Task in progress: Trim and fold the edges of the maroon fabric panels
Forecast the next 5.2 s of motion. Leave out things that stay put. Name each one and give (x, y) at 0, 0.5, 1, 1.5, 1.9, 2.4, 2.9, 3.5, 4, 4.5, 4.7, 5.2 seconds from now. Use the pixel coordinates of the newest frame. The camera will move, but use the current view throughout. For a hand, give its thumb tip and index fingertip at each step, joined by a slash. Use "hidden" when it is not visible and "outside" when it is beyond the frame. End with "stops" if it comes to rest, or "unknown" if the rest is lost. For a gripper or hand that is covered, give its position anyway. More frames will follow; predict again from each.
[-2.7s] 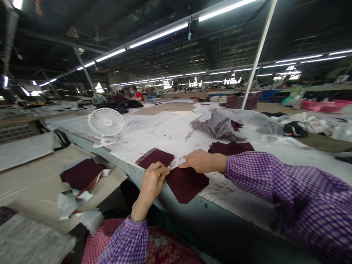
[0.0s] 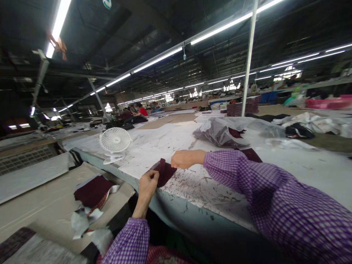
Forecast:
maroon fabric panel: (163, 171) (142, 177) (153, 174) (153, 152) (165, 143) (165, 146) (166, 151) (204, 109) (189, 145) (179, 171) (180, 167) (179, 147)
maroon fabric panel: hidden hidden hidden (164, 170) (162, 166) (162, 166) (153, 190) (126, 193) (171, 162) (164, 168) (161, 171) (163, 162)
left hand: (160, 174)/(162, 176) (123, 179)/(121, 177) (134, 163)/(135, 164) (161, 179)/(163, 175) (153, 168)/(147, 165) (144, 158)/(145, 158) (144, 160)/(144, 165) (117, 172)/(119, 178) (156, 152)/(159, 157) unknown
right hand: (176, 168)/(174, 170) (158, 177)/(162, 174) (146, 170)/(136, 160) (155, 146)/(157, 147) (163, 134)/(166, 138) (164, 137)/(158, 137) (166, 137)/(161, 132) (198, 100)/(185, 118) unknown

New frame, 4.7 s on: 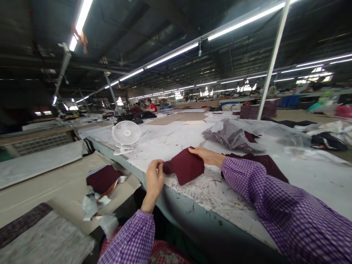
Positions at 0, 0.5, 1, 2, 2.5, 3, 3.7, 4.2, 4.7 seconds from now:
maroon fabric panel: (187, 166) (190, 145) (193, 129) (199, 194) (191, 191) (200, 196) stops
maroon fabric panel: (168, 167) (171, 159) (181, 171) (177, 169) stops
left hand: (161, 163)/(162, 161) (159, 162)/(160, 159) (176, 173)/(181, 173) (167, 181)/(169, 173) (167, 179)/(165, 178) (191, 171)/(192, 168) (196, 173)/(199, 176) (189, 176)/(194, 178) (185, 180)/(187, 181)
right hand: (188, 150)/(187, 154) (189, 133)/(189, 143) (200, 115)/(196, 128) (199, 175)/(190, 164) (198, 174)/(191, 165) (200, 179)/(191, 166) (205, 168)/(199, 170) (204, 173)/(200, 176) (206, 175)/(195, 177)

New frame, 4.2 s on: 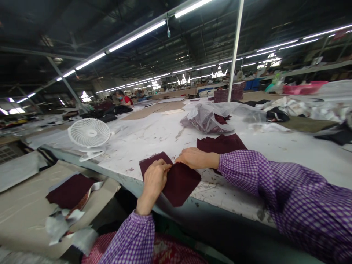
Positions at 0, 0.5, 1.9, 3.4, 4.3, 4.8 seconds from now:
maroon fabric panel: (152, 164) (152, 164) (152, 164) (157, 177) (168, 192) (170, 184)
left hand: (169, 167)/(174, 168) (163, 172)/(167, 172) (154, 178)/(157, 176) (162, 188)/(165, 196) (162, 169)/(164, 165) (163, 165)/(167, 161)
right hand: (183, 161)/(180, 165) (184, 163)/(174, 167) (172, 173)/(164, 167) (182, 150)/(180, 153) (178, 182)/(170, 186) (177, 165)/(171, 165)

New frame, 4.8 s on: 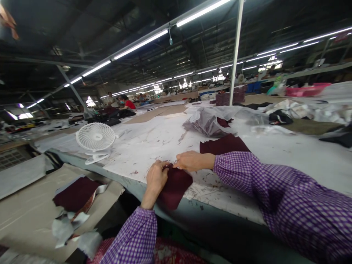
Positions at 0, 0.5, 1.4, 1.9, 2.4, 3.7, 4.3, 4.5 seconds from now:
maroon fabric panel: (174, 188) (174, 188) (176, 187) (175, 187) (173, 188) (185, 172) (183, 176) (182, 177)
left hand: (167, 168)/(170, 164) (166, 168)/(167, 163) (168, 168)/(172, 170) (165, 170)/(171, 170) (153, 179)/(160, 178) (164, 170)/(168, 169) (161, 173)/(165, 170) (160, 174)/(163, 173)

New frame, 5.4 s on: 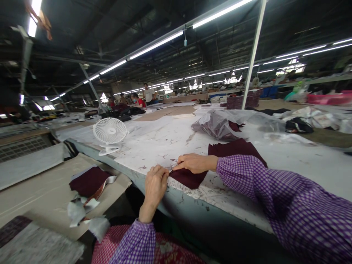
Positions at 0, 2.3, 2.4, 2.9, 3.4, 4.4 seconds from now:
left hand: (167, 172)/(170, 175) (165, 184)/(165, 172) (152, 196)/(150, 183) outside outside outside
right hand: (187, 167)/(173, 171) (220, 135)/(228, 141) unknown

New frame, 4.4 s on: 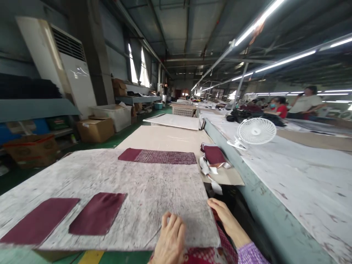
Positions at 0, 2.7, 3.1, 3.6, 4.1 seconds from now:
mottled grey board: (110, 196) (143, 180) (142, 173) stops
row of overlapping maroon fabric panels: (157, 157) (181, 160) (184, 157) (182, 158) (181, 158)
left hand: (175, 240)/(184, 233) (174, 157)/(176, 155) (178, 155)/(178, 155) (178, 156)/(178, 156) unknown
right hand: (205, 201)/(208, 207) (235, 218)/(229, 216) (196, 167)/(191, 163) (187, 165)/(185, 156) (193, 158)/(191, 155)

